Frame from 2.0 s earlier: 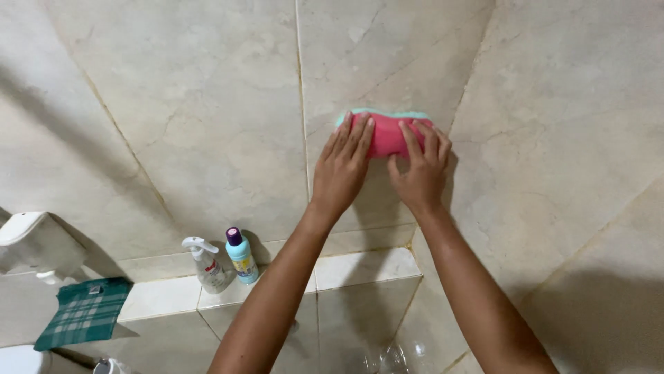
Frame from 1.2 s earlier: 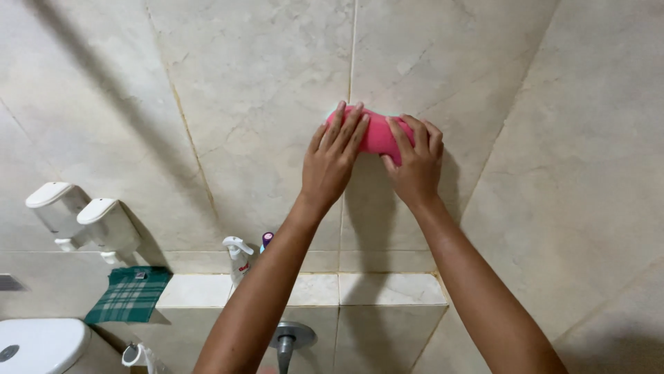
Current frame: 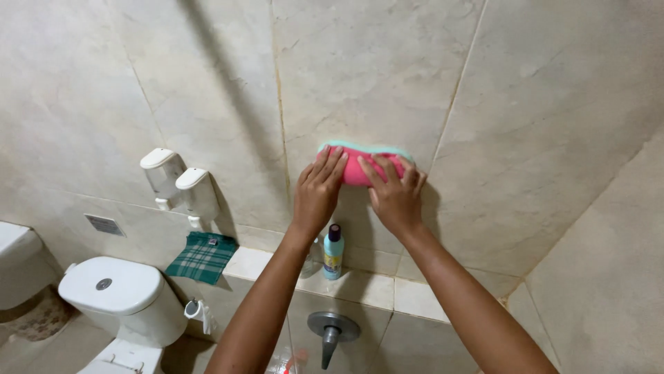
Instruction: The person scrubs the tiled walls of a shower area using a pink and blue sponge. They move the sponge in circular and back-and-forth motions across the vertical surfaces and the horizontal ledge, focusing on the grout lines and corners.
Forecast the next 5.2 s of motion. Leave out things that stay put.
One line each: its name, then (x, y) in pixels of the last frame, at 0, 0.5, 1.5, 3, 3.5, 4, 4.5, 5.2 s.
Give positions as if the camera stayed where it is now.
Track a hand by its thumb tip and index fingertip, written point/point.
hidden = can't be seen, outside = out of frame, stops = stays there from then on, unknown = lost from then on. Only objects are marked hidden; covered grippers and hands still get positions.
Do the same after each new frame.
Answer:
pink and blue sponge: (363, 165) (327, 169) (246, 141) (333, 153) (367, 170) (387, 222) (489, 133) (446, 247)
left hand: (337, 174)/(345, 153) (305, 179)/(309, 159) (221, 152)/(226, 130) (301, 161)/(313, 136) (346, 178)/(359, 155) (365, 232)/(383, 208) (458, 145)/(487, 116) (422, 259)/(443, 242)
right hand: (375, 186)/(362, 158) (339, 185)/(321, 166) (262, 157)/(242, 137) (351, 177)/(334, 149) (385, 196)/(376, 165) (404, 243)/(395, 219) (502, 160)/(505, 122) (458, 266)/(453, 244)

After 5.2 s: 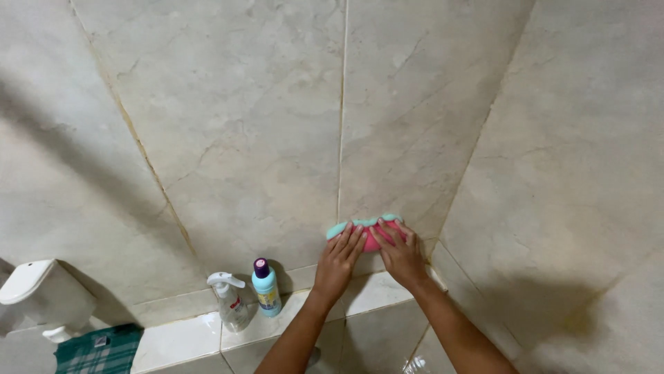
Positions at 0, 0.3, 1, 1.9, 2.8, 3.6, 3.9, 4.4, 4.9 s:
pink and blue sponge: (367, 234) (376, 229) (464, 115) (401, 250) (395, 273) (398, 293) (397, 300) (439, 309) (524, 334)
left hand: (350, 253)/(364, 231) (356, 249)/(371, 227) (438, 138)/(466, 109) (383, 267)/(398, 247) (394, 294)/(390, 267) (385, 312)/(392, 287) (385, 312)/(394, 293) (414, 307)/(432, 296) (478, 321)/(518, 319)
right hand: (382, 247)/(373, 228) (396, 241)/(381, 222) (478, 134)/(478, 99) (415, 261)/(411, 242) (405, 289)/(401, 266) (412, 307)/(405, 284) (411, 312)/(408, 294) (444, 326)/(453, 306) (527, 368)/(551, 339)

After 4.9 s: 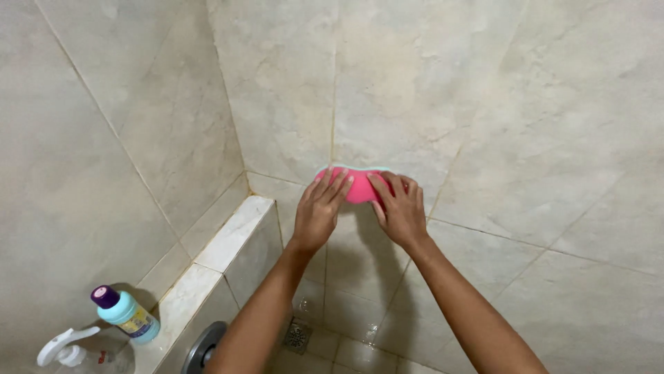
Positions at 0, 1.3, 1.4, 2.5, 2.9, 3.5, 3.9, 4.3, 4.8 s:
pink and blue sponge: (359, 185) (425, 73) (419, 85) (453, 149) (471, 99) (430, 196) (439, 111) (412, 118) (367, 209)
left hand: (333, 200)/(350, 177) (398, 97)/(416, 67) (392, 108)/(410, 82) (429, 165)/(445, 145) (433, 113)/(458, 88) (407, 206)/(422, 192) (406, 124)/(426, 101) (382, 132)/(399, 109) (345, 218)/(356, 202)
right hand: (373, 204)/(371, 176) (438, 97)/(439, 66) (434, 107)/(432, 79) (472, 165)/(468, 143) (487, 120)/(489, 91) (444, 214)/(439, 195) (455, 128)/(453, 105) (431, 134)/(425, 111) (385, 226)/(377, 206)

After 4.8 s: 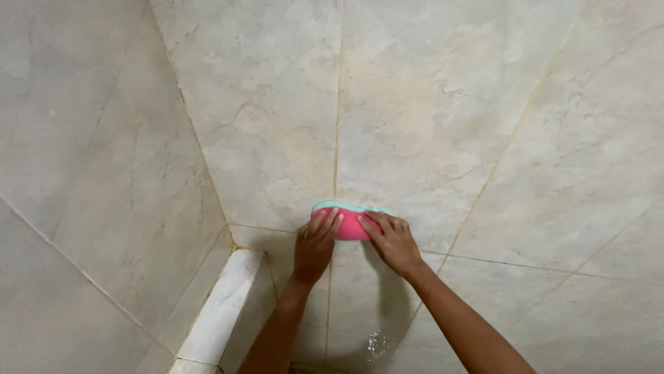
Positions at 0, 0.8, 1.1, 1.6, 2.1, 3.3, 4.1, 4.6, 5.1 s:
pink and blue sponge: (352, 221) (403, 123) (401, 135) (397, 129) (409, 155) (470, 180) (523, 150) (509, 180) (519, 204)
left hand: (329, 233)/(339, 215) (398, 149)/(383, 112) (390, 152)/(384, 131) (384, 143)/(386, 126) (398, 175)/(398, 144) (447, 187)/(462, 173) (492, 161)/(513, 144) (486, 188)/(503, 175) (495, 213)/(512, 201)
right hand: (372, 238)/(362, 218) (407, 149)/(423, 115) (412, 156)/(414, 131) (412, 139)/(412, 128) (424, 176)/(426, 148) (486, 197)/(487, 174) (544, 165)/(547, 139) (526, 197)/(526, 173) (542, 219)/(539, 197)

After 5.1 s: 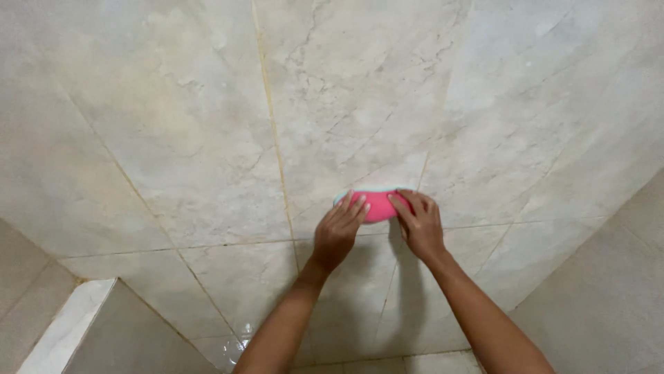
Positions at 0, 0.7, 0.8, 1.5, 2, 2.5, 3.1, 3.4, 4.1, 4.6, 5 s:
pink and blue sponge: (376, 206) (395, 203) (394, 220) (382, 121) (386, 142) (402, 208) (435, 193) (458, 147) (428, 229) (417, 97) (424, 173)
left hand: (355, 219)/(367, 205) (376, 214)/(388, 202) (375, 231)/(387, 219) (345, 142)/(365, 114) (359, 160)/(377, 139) (380, 220)/(396, 207) (402, 208)/(424, 187) (432, 169)/(453, 142) (402, 243)/(420, 225) (386, 121)/(406, 86) (396, 189)/(417, 171)
right hand: (399, 215)/(391, 196) (411, 214)/(406, 195) (411, 232)/(405, 213) (407, 134)/(401, 106) (408, 156)/(402, 131) (422, 220)/(414, 200) (454, 202)/(453, 184) (480, 164)/(482, 138) (444, 236)/(441, 221) (438, 113)/(439, 79) (442, 184)/(438, 165)

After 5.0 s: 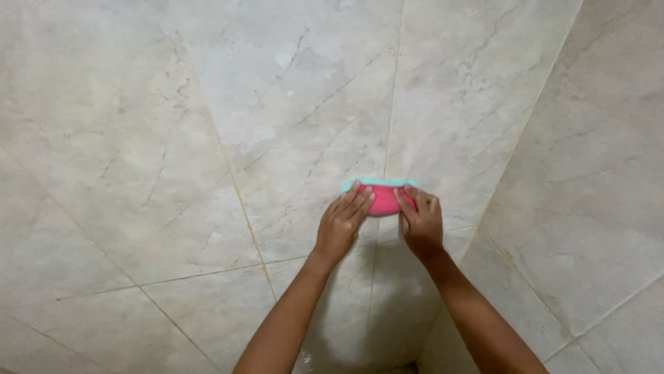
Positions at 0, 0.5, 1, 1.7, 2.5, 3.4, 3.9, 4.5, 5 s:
pink and blue sponge: (382, 197) (391, 216) (383, 129) (388, 216) (364, 188) (342, 119) (314, 217) (250, 115) (238, 171)
left hand: (355, 213)/(373, 195) (365, 234)/(379, 211) (348, 155)/(366, 121) (357, 234)/(373, 212) (337, 205)/(348, 182) (322, 138)/(321, 105) (296, 230)/(301, 206) (218, 136)/(226, 97) (209, 188)/(216, 161)
right hand: (401, 208)/(394, 189) (412, 219)/(405, 202) (404, 142)/(400, 116) (406, 227)/(403, 204) (381, 210)/(376, 179) (362, 135)/(355, 101) (334, 232)/(323, 208) (280, 141)/(264, 104) (263, 190)/(246, 164)

